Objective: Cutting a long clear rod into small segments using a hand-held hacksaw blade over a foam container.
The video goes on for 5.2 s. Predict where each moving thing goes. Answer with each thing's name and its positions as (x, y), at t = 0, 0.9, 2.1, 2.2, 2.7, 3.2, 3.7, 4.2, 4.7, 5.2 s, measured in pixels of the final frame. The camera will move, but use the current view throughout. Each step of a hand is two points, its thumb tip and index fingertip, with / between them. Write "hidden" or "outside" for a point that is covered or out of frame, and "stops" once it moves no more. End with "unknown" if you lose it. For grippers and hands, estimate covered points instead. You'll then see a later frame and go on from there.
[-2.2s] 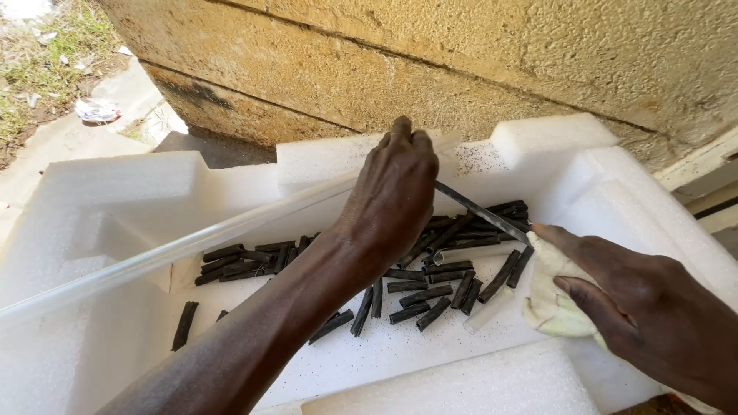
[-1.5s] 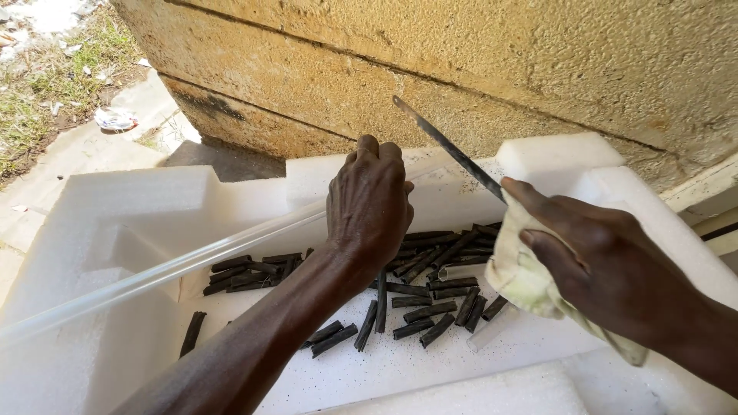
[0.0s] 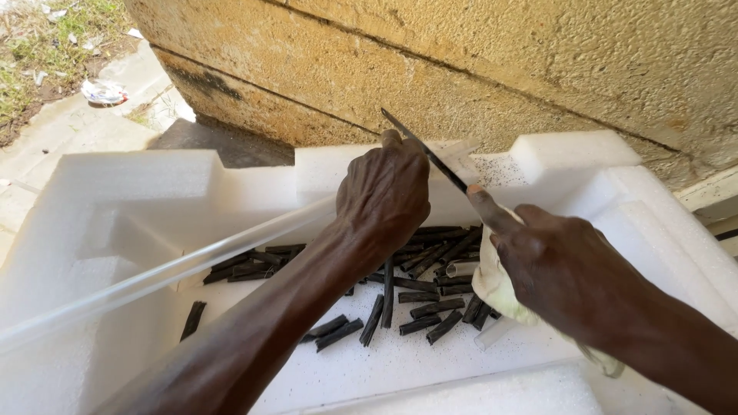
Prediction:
long clear rod: (236, 243) (237, 241) (273, 226) (274, 226) (242, 242) (249, 239) (250, 237) (249, 244) stops
dark hacksaw blade: (438, 164) (460, 183) (443, 153) (443, 153) (442, 159) (450, 170) (461, 174) (437, 161) (444, 168) (456, 187)
pale yellow cloth rag: (498, 280) (515, 302) (484, 283) (481, 284) (495, 278) (506, 283) (518, 294) (486, 285) (496, 292) (501, 311)
left hand: (402, 167)/(402, 170) (403, 176)/(413, 184) (428, 180)/(413, 166) (427, 182)/(414, 165) (425, 185)/(411, 179) (416, 172)/(411, 180) (435, 183)/(417, 177) (423, 183)/(416, 181) (414, 181)/(406, 170) (415, 190)/(408, 178)
right hand: (507, 257)/(473, 190) (519, 275)/(488, 200) (475, 214)/(474, 186) (474, 217)/(471, 190) (480, 223)/(477, 189) (499, 236)/(487, 186) (504, 256)/(494, 192) (494, 234)/(474, 193) (486, 241)/(482, 211) (494, 252)/(495, 232)

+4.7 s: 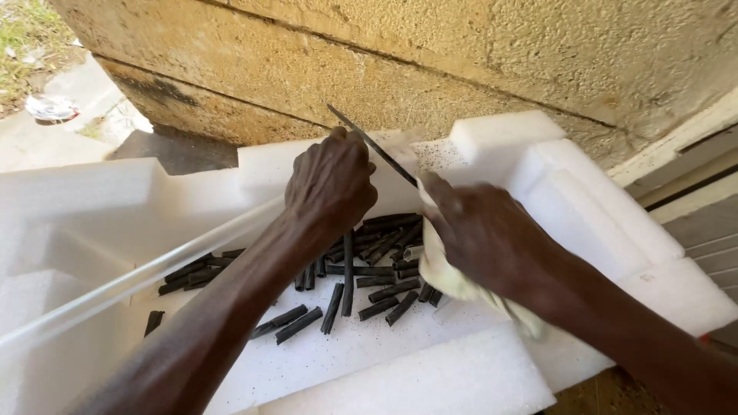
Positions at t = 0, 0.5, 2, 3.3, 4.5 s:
long clear rod: (190, 250) (192, 253) (196, 254) (184, 243) (178, 216)
dark hacksaw blade: (386, 157) (400, 175) (382, 155) (418, 170) (371, 124)
pale yellow cloth rag: (446, 272) (453, 289) (443, 269) (484, 289) (432, 243)
left hand: (361, 172)/(354, 162) (364, 181)/(356, 171) (355, 182)/(352, 167) (373, 161)/(351, 186) (354, 161)/(339, 169)
right hand: (433, 224)/(428, 195) (440, 233)/(443, 214) (422, 211)/(432, 199) (465, 228)/(477, 217) (401, 182)/(417, 177)

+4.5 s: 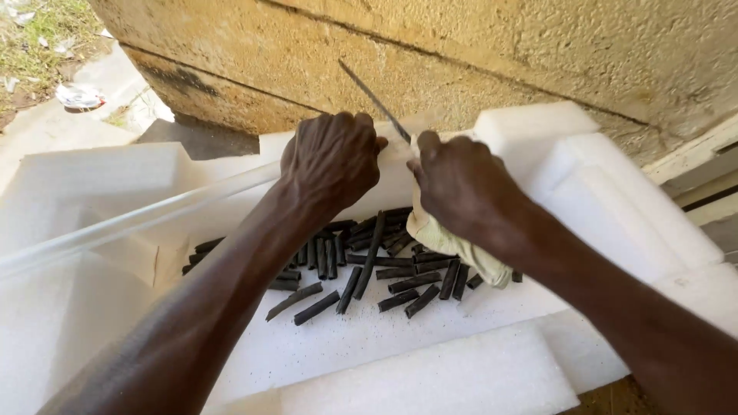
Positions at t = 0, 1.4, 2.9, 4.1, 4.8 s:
long clear rod: (190, 201) (189, 214) (162, 204) (171, 287) (172, 286)
dark hacksaw blade: (386, 113) (423, 156) (373, 134) (402, 164) (389, 145)
pale yellow cloth rag: (444, 236) (487, 276) (419, 253) (486, 276) (461, 246)
left hand: (367, 151)/(352, 159) (350, 169)/(349, 167) (351, 163)/(315, 169) (362, 169)/(349, 161) (350, 162)/(338, 181)
right hand: (415, 173)/(431, 169) (465, 216)/(474, 196) (398, 194)/(412, 180) (484, 226)/(461, 215) (438, 192)/(440, 165)

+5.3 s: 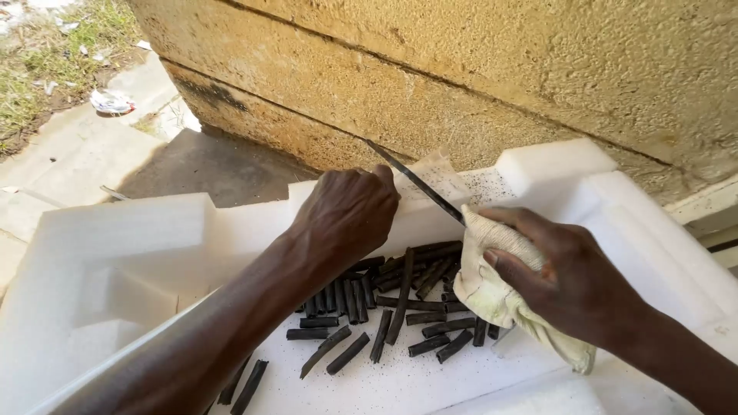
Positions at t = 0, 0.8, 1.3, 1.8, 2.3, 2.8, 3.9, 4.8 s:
long clear rod: (202, 303) (207, 307) (211, 310) (217, 281) (212, 280) (211, 255) (222, 266) (217, 257)
dark hacksaw blade: (429, 191) (416, 185) (429, 190) (437, 195) (421, 180) (438, 193) (416, 180) (437, 191)
pale yellow cloth rag: (496, 288) (493, 291) (489, 298) (510, 310) (493, 293) (499, 319) (468, 301) (500, 311)
left hand: (377, 188)/(371, 214) (383, 199)/(371, 227) (392, 188)/(382, 199) (395, 197)/(384, 221) (374, 208)/(377, 208) (389, 196)/(385, 210) (377, 215)/(379, 221) (396, 200)/(380, 227)
right hand: (489, 260)/(476, 211) (463, 227)/(458, 211) (475, 254)/(466, 206) (478, 240)/(470, 224) (463, 229)/(453, 216) (479, 253)/(471, 214) (442, 229)/(442, 205) (469, 241)/(465, 205)

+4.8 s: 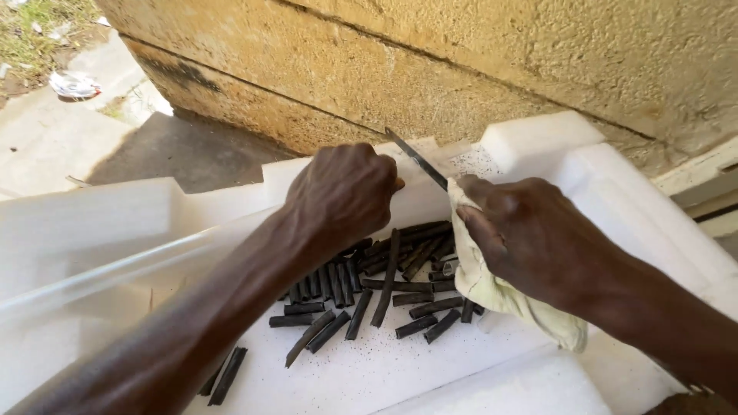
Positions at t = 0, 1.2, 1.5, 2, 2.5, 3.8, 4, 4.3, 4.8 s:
long clear rod: (190, 244) (191, 248) (191, 260) (193, 257) (192, 258) (187, 264) (189, 263) (192, 262) (194, 258)
dark hacksaw blade: (426, 166) (438, 173) (423, 167) (405, 150) (435, 173) (458, 190) (447, 191) (440, 184) (436, 173)
pale yellow cloth rag: (494, 288) (512, 290) (482, 274) (456, 260) (488, 279) (538, 314) (512, 306) (526, 312) (525, 297)
left hand: (382, 178)/(366, 207) (400, 178)/(368, 204) (373, 189)/(372, 201) (367, 195)/(365, 204) (387, 179)/(371, 203) (381, 175)/(369, 204) (378, 169)/(367, 202) (367, 177)/(368, 206) (373, 179)/(373, 175)
right hand: (460, 217)/(456, 181) (472, 212)/(471, 178) (449, 203)/(444, 187) (418, 185)/(424, 166) (473, 225)/(478, 207) (522, 257)/(503, 214) (504, 268)/(493, 217) (499, 256)/(470, 201) (492, 234)/(467, 187)

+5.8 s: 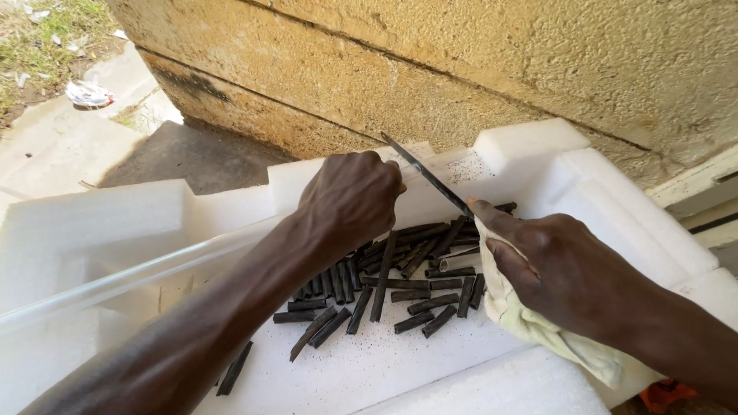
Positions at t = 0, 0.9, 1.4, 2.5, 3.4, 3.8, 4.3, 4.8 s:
long clear rod: hidden (176, 262) (186, 238) (199, 239) (199, 237) (204, 231) (210, 231) (212, 241)
dark hacksaw blade: (439, 186) (451, 185) hidden (386, 267) (427, 263) stops
pale yellow cloth rag: (525, 318) (531, 295) hidden (477, 306) (477, 283) stops
left hand: (384, 183)/(373, 207) (410, 188)/(389, 208) (404, 184)/(402, 180) (407, 188)/(403, 174) (415, 178)/(380, 198) (412, 176)/(389, 193) (399, 175)/(383, 189) (408, 173)/(385, 185)
right hand: (494, 251)/(467, 197) (522, 250)/(501, 210) unknown

